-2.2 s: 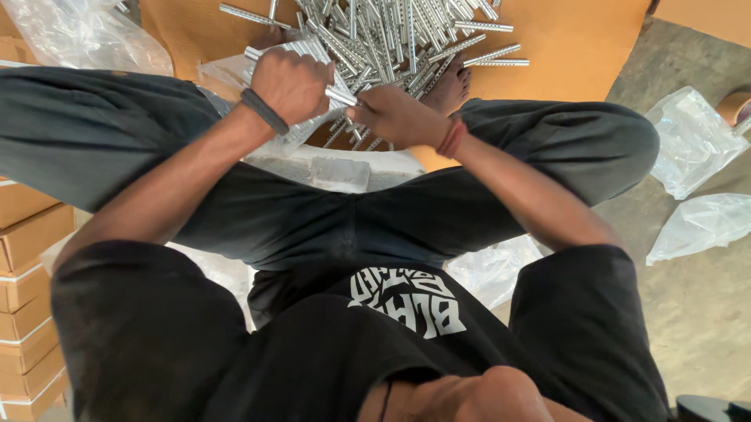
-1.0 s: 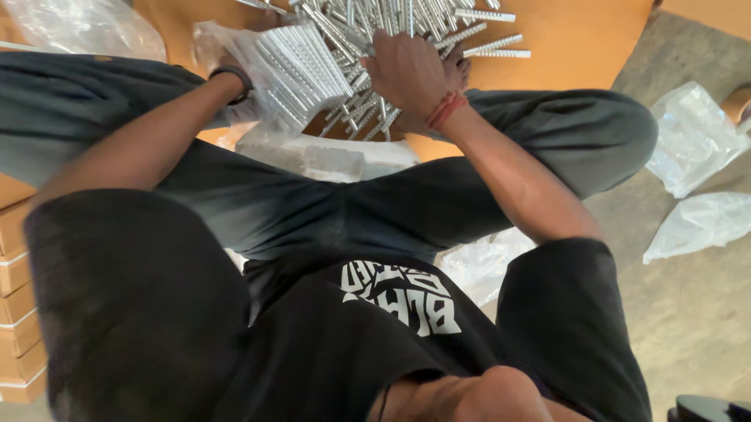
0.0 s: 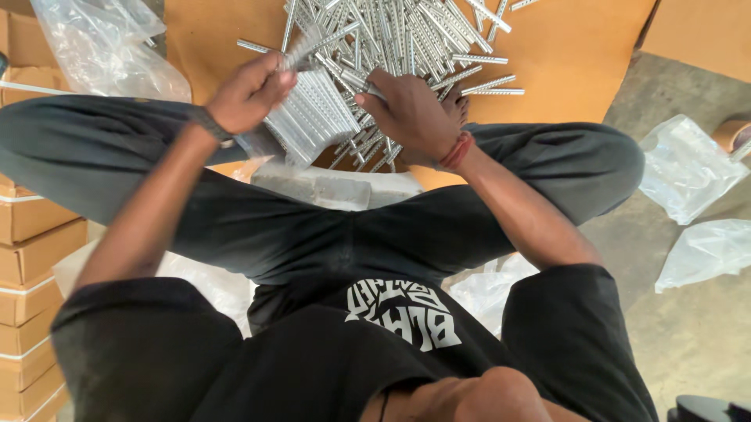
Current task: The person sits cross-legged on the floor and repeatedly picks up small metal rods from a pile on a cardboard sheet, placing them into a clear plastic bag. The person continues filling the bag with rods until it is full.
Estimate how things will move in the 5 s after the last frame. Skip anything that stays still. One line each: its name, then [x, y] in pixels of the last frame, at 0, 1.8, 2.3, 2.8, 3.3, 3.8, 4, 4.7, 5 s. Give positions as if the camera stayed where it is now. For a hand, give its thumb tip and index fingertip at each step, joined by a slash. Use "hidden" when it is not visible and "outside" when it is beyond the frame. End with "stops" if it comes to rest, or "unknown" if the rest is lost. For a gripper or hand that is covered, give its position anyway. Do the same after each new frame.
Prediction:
dark-handled metal tool: [368, 88] hidden hidden hidden [359, 90] [358, 81] [358, 121] [360, 118] [364, 118]
silver metal rod: hidden hidden hidden [281, 74] [281, 19] [309, 34] [316, 55] hidden hidden
left hand: [289, 72]/[291, 74] [270, 84]/[266, 90] [285, 148]/[295, 142] [281, 97]/[286, 89] [263, 6]/[286, 18] [282, 11]/[305, 26] outside/[277, 5] [278, 128]/[267, 118] [281, 95]/[266, 90]
right hand: [357, 99]/[378, 97] [386, 79]/[386, 94] [369, 68]/[377, 95] [361, 79]/[365, 100] [357, 98]/[373, 103] [357, 90]/[363, 102] [361, 106]/[357, 134] [355, 100]/[353, 122] [355, 98]/[355, 121]

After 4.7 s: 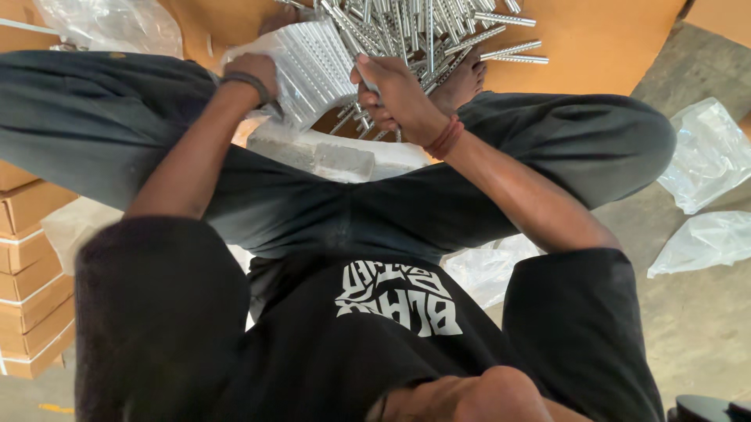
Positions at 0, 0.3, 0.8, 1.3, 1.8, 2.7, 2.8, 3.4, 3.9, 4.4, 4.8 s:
dark-handled metal tool: [367, 80] [372, 81] [370, 78] [362, 45] [393, 3] hidden hidden hidden [423, 8] [394, 3] [382, 6]
silver metal rod: hidden hidden hidden [282, 5] outside hidden hidden hidden hidden hidden hidden
silver metal rod: hidden hidden hidden hidden hidden hidden hidden hidden [241, 72] [310, 17] [328, 3]
left hand: [276, 83]/[265, 71] [281, 45]/[265, 38] [281, 81]/[271, 78] outside [336, 7]/outside outside outside [280, 87]/[274, 77] [246, 37]/[246, 44] [325, 4]/outside [333, 21]/outside
right hand: [363, 58]/[359, 84] [363, 57]/[362, 83] [364, 55]/[361, 82] [365, 49]/[361, 71] [385, 16]/[396, 17] [467, 17]/[456, 2] [462, 9]/outside unknown

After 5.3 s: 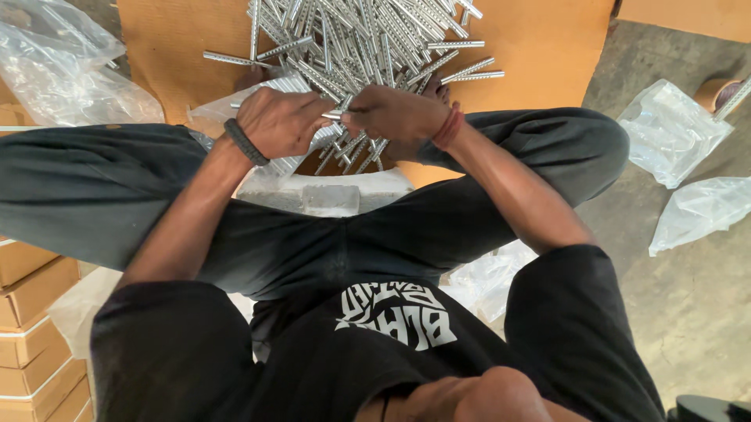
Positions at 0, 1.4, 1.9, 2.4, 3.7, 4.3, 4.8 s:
dark-handled metal tool: [343, 115] hidden hidden hidden [347, 29] [366, 48] [453, 7]
silver metal rod: hidden hidden hidden [249, 147] outside [316, 54] [287, 57]
left hand: [321, 119]/[326, 102] [252, 153]/[246, 144] [264, 124]/[248, 118] [248, 134]/[241, 130] [283, 18]/[293, 2] [308, 67]/[313, 47] [289, 55]/[286, 57]
right hand: [343, 118]/[359, 130] [371, 51]/[369, 55] unknown

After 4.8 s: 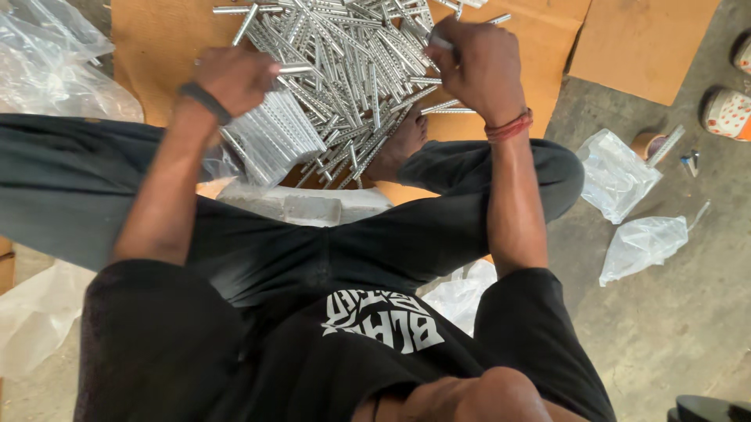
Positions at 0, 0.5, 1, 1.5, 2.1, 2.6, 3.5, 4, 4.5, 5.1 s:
dark-handled metal tool: [440, 42] [416, 46] [395, 64] [364, 81] [324, 103] [352, 63] hidden hidden hidden [334, 110]
silver metal rod: hidden hidden hidden [218, 120] [240, 29] [318, 58] hidden hidden hidden hidden
silver metal rod: hidden hidden hidden hidden hidden hidden hidden hidden [220, 143] [273, 111]
left hand: [290, 69]/[286, 71] [213, 146]/[204, 132] [245, 142]/[234, 135] [232, 120]/[220, 112] [203, 6]/outside [315, 62]/[329, 46] [206, 121]/[197, 111] [223, 124]/[221, 125] [232, 120]/[235, 115] [278, 124]/[270, 111]
right hand: [422, 53]/[434, 46] [409, 54]/[418, 41] [385, 69]/[397, 69] [381, 71]/[388, 75] [328, 108]/[344, 121] [349, 71]/[359, 72] unknown

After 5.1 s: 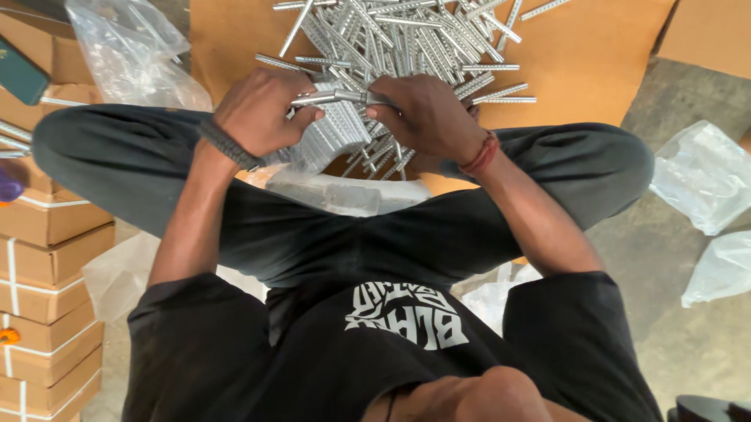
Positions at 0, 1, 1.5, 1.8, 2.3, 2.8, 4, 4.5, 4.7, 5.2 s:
dark-handled metal tool: [373, 98] hidden hidden hidden [394, 70] [385, 89] hidden hidden hidden hidden
silver metal rod: [312, 100] [365, 70] hidden hidden hidden hidden hidden hidden hidden hidden
silver metal rod: hidden hidden hidden hidden [258, 135] [320, 104] hidden hidden hidden hidden
left hand: [316, 113]/[309, 100] [353, 74]/[358, 56] [287, 141]/[286, 131] [308, 124]/[301, 119] [284, 130]/[279, 115] [324, 111]/[326, 95] unknown
right hand: [370, 115]/[376, 98] [443, 44]/[456, 52] unknown

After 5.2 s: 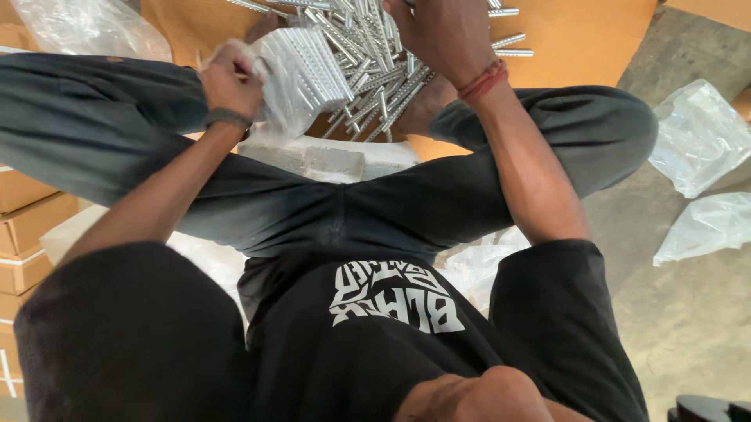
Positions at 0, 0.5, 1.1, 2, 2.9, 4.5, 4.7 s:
dark-handled metal tool: hidden [370, 15] [359, 34] outside [366, 15] outside [411, 7]
silver metal rod: hidden [276, 49] [308, 48] hidden hidden hidden hidden
left hand: [258, 67]/[247, 68] outside [319, 66]/[325, 33] unknown
right hand: [390, 3]/[399, 0] [357, 28]/[373, 24] [360, 49]/[361, 28] [401, 3]/outside [358, 29]/[371, 25] outside/[410, 13] outside/[406, 10]

